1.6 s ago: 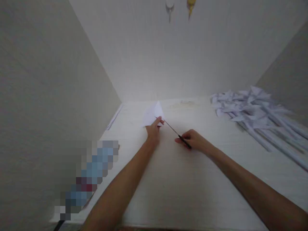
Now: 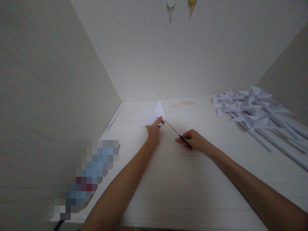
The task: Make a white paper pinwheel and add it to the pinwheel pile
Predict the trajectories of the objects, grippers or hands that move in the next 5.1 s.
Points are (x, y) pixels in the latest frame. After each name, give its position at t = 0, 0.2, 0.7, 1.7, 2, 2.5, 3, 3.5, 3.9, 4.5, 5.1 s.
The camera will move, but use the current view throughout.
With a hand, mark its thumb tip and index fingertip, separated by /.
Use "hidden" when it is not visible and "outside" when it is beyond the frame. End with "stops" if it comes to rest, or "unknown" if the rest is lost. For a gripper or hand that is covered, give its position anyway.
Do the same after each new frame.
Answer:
black-handled scissors: (180, 136) (180, 136) (180, 136) (180, 136) (180, 136) (180, 136) (180, 136) (180, 136) (180, 127) (184, 125) (185, 125)
right hand: (175, 140)/(187, 147) (174, 141)/(188, 147) (174, 140)/(187, 146) (175, 141)/(188, 147) (175, 141)/(188, 147) (175, 141)/(188, 147) (175, 141)/(188, 146) (175, 141)/(188, 147) (179, 132)/(183, 134) (187, 129)/(189, 126) (189, 127)/(190, 126)

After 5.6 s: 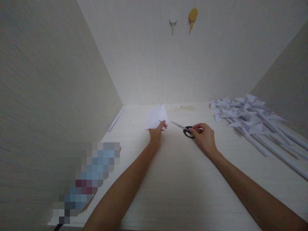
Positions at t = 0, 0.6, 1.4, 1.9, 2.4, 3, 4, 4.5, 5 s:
white paper pinwheel sheet: (158, 118) (164, 118) (164, 120) (165, 120) (163, 119) (168, 121) (173, 122) stops
black-handled scissors: (185, 128) (192, 123) stops
left hand: (165, 121)/(164, 125) (172, 124)/(170, 125) (171, 123)/(169, 124) (169, 122)/(167, 122) (162, 120)/(159, 119) (167, 122)/(163, 121) (173, 125)/(170, 125) stops
right hand: (189, 128)/(192, 129) (174, 126)/(173, 133) (172, 130)/(174, 130) (172, 130)/(174, 132) (176, 129)/(178, 126) (171, 133)/(171, 132) (175, 126)/(176, 128) stops

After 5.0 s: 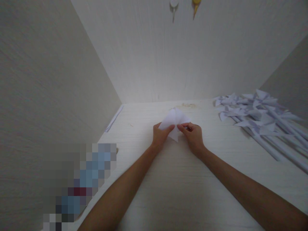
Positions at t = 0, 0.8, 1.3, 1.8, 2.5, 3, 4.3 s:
white paper pinwheel sheet: (174, 123) (176, 121) (175, 122) (175, 127) (173, 132) (165, 121) (172, 121)
left hand: (175, 125)/(172, 127) (177, 126)/(174, 127) (175, 125)/(172, 124) (167, 121)/(168, 124) (173, 132)/(169, 122) (164, 120)/(156, 116) (173, 124)/(165, 119)
right hand: (178, 125)/(178, 127) (178, 125)/(178, 127) (178, 126)/(189, 123) (178, 127)/(187, 121) (176, 132)/(181, 120) (178, 130)/(179, 125) (176, 125)/(175, 127)

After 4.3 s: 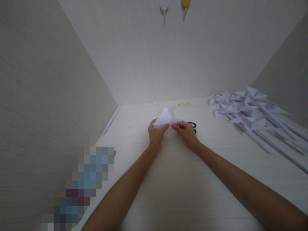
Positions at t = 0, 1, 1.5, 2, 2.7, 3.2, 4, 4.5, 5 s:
white paper pinwheel sheet: (168, 121) (169, 122) (169, 123) (171, 126) (171, 135) (166, 125) (164, 123) (168, 123) (170, 123)
left hand: (169, 124)/(161, 119) (170, 125)/(162, 119) (170, 125)/(162, 119) (167, 123)/(164, 119) (170, 135)/(168, 121) (164, 123)/(155, 117) (163, 122)/(153, 118) (167, 124)/(158, 118) (169, 124)/(159, 118)
right hand: (172, 125)/(171, 127) (172, 125)/(172, 128) (173, 125)/(180, 123) (174, 127)/(182, 119) (173, 135)/(176, 121) (181, 120)/(181, 118) (168, 132)/(169, 130) (170, 126)/(172, 130) (172, 125)/(173, 128)

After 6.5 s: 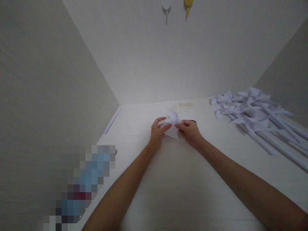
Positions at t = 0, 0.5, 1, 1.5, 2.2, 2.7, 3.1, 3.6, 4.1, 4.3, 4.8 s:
white paper pinwheel sheet: (172, 124) (171, 136) (171, 134) (162, 124) (170, 120) stops
left hand: (170, 124)/(166, 119) (170, 134)/(167, 122) (169, 132)/(165, 120) (161, 122)/(157, 119) (168, 122)/(155, 115) (172, 124)/(159, 115) (172, 125)/(160, 116) stops
right hand: (174, 125)/(179, 129) (172, 134)/(176, 135) (172, 130)/(174, 128) (176, 129)/(172, 128) (173, 125)/(171, 126) (173, 125)/(173, 127) stops

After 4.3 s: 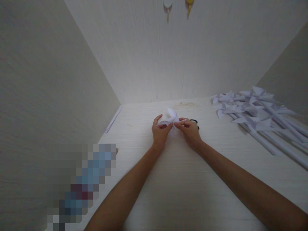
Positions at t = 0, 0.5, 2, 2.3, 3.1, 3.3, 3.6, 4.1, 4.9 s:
white paper pinwheel sheet: (172, 121) (173, 120) (173, 122) (173, 122) (175, 123) (174, 123) (172, 122) (172, 122) (164, 120)
left hand: (173, 124)/(162, 115) (173, 124)/(162, 116) (172, 124)/(163, 116) (173, 125)/(164, 116) (174, 125)/(164, 117) (174, 125)/(164, 118) (172, 124)/(161, 117) (171, 124)/(161, 118) (164, 122)/(161, 121)

